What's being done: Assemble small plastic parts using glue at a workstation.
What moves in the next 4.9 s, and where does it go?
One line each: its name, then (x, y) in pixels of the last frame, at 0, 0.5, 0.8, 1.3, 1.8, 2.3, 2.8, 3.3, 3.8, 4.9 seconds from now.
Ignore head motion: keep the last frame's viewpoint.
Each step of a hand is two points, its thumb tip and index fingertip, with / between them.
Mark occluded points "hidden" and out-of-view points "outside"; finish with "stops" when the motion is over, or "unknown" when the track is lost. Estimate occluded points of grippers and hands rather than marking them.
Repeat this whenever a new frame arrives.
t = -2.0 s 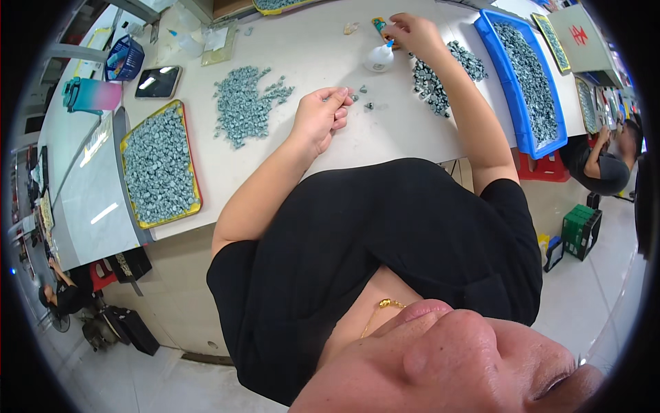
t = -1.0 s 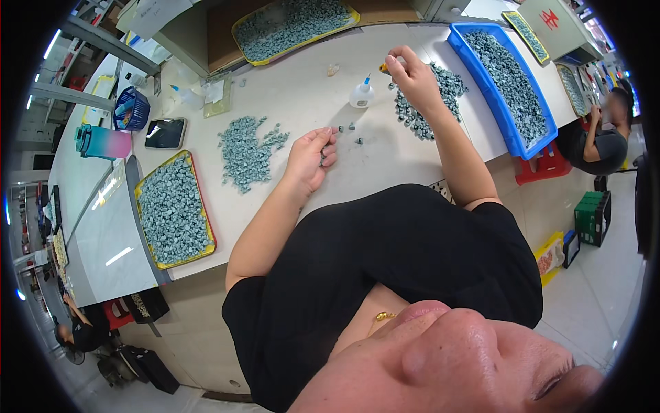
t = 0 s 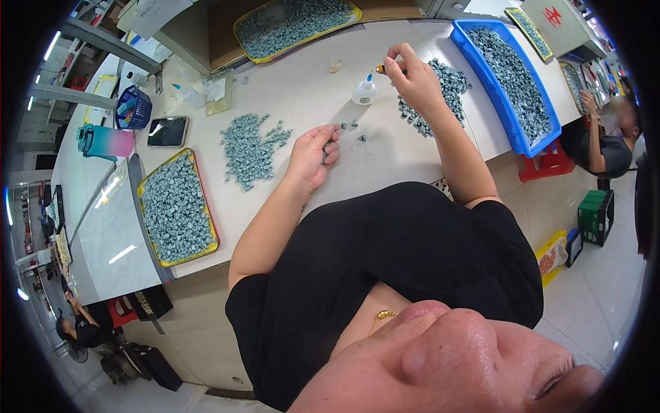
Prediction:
green and orange lighter: (391, 69) (391, 71) (393, 71) (394, 70) (394, 69) (400, 46) (375, 42) (372, 50) stops
handful of small gray-green plastic parts: (325, 153) (325, 153) (325, 153) (325, 152) (325, 153) (322, 145) (319, 140) (317, 146) (309, 145) (316, 149)
right hand: (386, 62)/(392, 60) (386, 63)/(396, 59) (387, 62)/(398, 60) (387, 62)/(401, 60) (385, 61)/(400, 59) (396, 45)/(404, 48) (371, 50)/(375, 43) (392, 50)/(391, 45) (376, 110)/(375, 88) (359, 106)/(364, 87)

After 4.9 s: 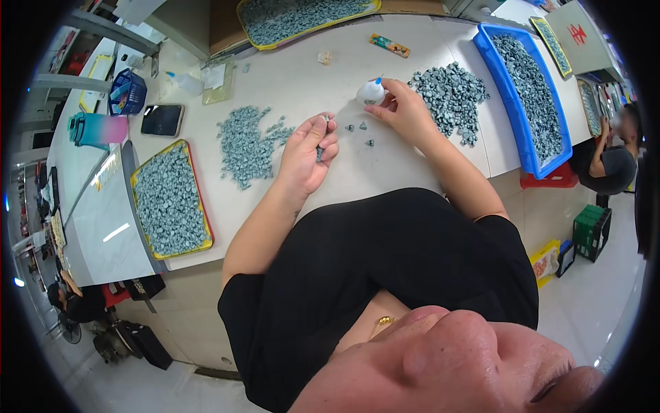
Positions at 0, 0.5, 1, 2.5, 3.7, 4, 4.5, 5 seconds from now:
handful of small gray-green plastic parts: (320, 152) (321, 148) (322, 149) (325, 145) (336, 154) stops
left hand: (321, 119)/(330, 115) (326, 118)/(332, 114) (325, 118)/(331, 119) (327, 116)/(332, 126) (340, 124)/(345, 135) (342, 125)/(347, 136) (340, 123)/(347, 134) (339, 121)/(347, 130)
right hand: (369, 107)/(376, 86) (373, 100)/(380, 85) (376, 110)/(380, 88) (385, 106)/(374, 92) (418, 117)/(417, 111) (419, 120)/(418, 115) (365, 124)/(359, 121) (359, 131)/(354, 120)

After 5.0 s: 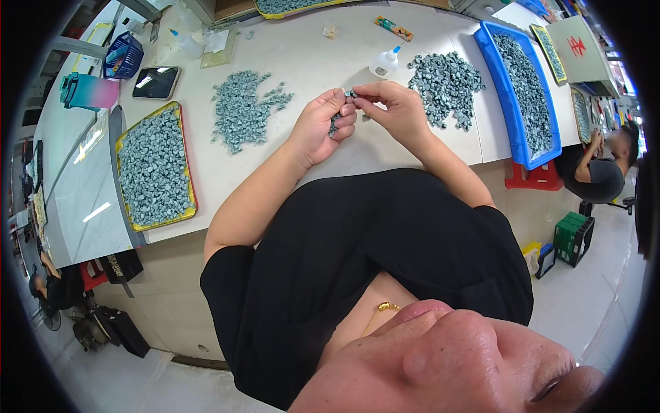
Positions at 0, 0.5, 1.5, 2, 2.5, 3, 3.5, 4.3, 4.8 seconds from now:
handful of small gray-green plastic parts: (334, 123) (336, 123) (336, 120) (330, 106) stops
left hand: (341, 89)/(348, 99) (342, 90)/(348, 99) (347, 94)/(349, 104) (349, 96)/(352, 107) (347, 92)/(354, 108) (349, 92)/(356, 108) (350, 96)/(355, 109) stops
right hand: (360, 100)/(356, 89) (360, 101)/(358, 90) (360, 103)/(363, 97) (362, 101)/(360, 92) (363, 100)/(359, 90) (369, 100)/(367, 91) (362, 105)/(365, 99) (363, 102)/(359, 89) (375, 99)/(375, 92)

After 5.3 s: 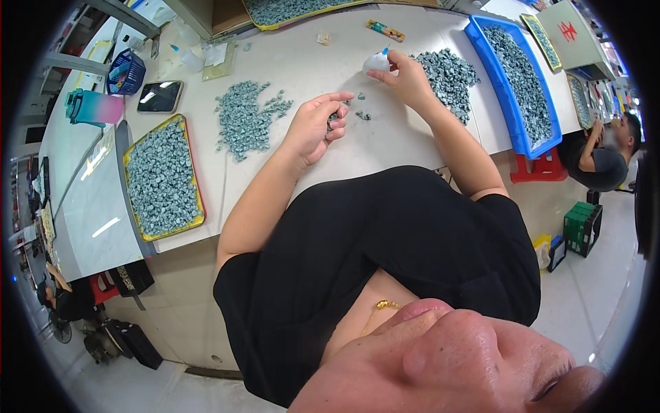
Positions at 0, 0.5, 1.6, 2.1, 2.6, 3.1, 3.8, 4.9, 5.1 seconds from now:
white glue bottle with blue nozzle: (377, 64) (381, 79) (377, 77) (372, 77) (371, 77) (382, 64) stops
left hand: (341, 103)/(352, 102) (336, 89)/(348, 86) (322, 85)/(330, 96) (324, 86)/(331, 100) (325, 85)/(332, 100) (331, 91)/(338, 96) (334, 93)/(341, 96) (341, 95)/(346, 91) (341, 95)/(345, 93)
right hand: (367, 76)/(379, 56) (369, 91)/(375, 69) (384, 83)/(381, 64) (383, 81)/(378, 66) (382, 80)/(378, 65) (379, 73)/(383, 54) (410, 80)/(411, 76) (362, 89)/(363, 81) (361, 85)/(363, 78)

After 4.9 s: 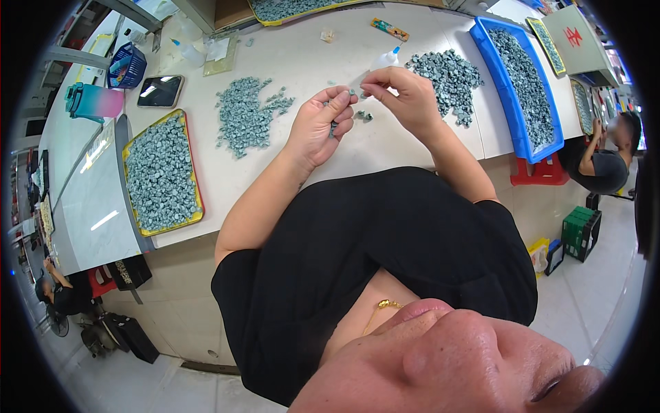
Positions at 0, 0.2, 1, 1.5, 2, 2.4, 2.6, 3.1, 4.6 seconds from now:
handful of small gray-green plastic parts: (333, 127) (332, 127) (324, 128) (325, 122) (326, 123) (318, 102) (320, 103) (322, 103) (328, 113)
small dark green plastic part: hidden (320, 80) (339, 77) (352, 76) (343, 86) (345, 88) (348, 93) (351, 91) (348, 101)
left hand: (343, 94)/(349, 90) (343, 93)/(348, 92) (330, 92)/(336, 86) (329, 85)/(336, 84) (332, 87)/(340, 86) (337, 91)/(343, 92) (339, 94)/(342, 95) (346, 96)/(345, 94) (337, 93)/(352, 94)
right hand: (365, 89)/(366, 80) (364, 84)/(366, 77) (328, 77)/(327, 72) (361, 79)/(350, 70) (355, 92)/(351, 82) (356, 95)/(354, 87) (359, 96)/(358, 92) (359, 100)/(359, 93) (375, 79)/(384, 68)

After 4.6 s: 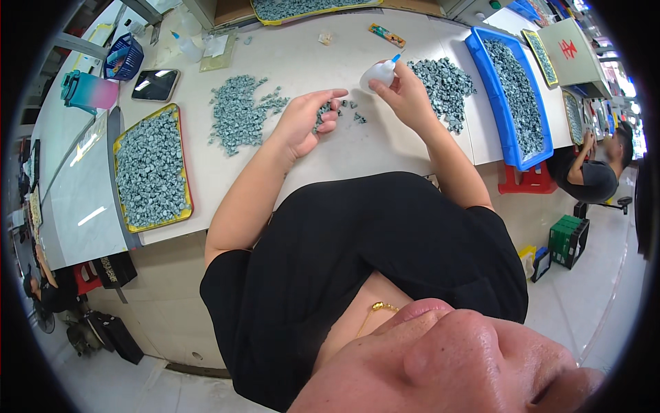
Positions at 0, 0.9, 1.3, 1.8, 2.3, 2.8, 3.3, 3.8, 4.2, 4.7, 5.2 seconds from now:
handful of small gray-green plastic parts: (322, 115) (317, 120) (317, 119) (318, 118) (318, 119) (323, 123) (328, 126) (329, 127) (327, 128) (330, 122) (319, 109)
small dark green plastic part: hidden hidden hidden hidden hidden hidden hidden (360, 88) (341, 98) stops
left hand: (333, 96)/(346, 97) (322, 83)/(331, 89) (320, 81)/(326, 94) stops
right hand: (370, 83)/(380, 73) (369, 92)/(375, 67) (381, 88)/(380, 68) (381, 84)/(378, 69) (382, 83)/(380, 65) (376, 78)/(377, 58) (403, 93)/(410, 90) (365, 91)/(364, 79) (353, 107)/(346, 95) (350, 111)/(346, 102) (345, 107)/(347, 106)

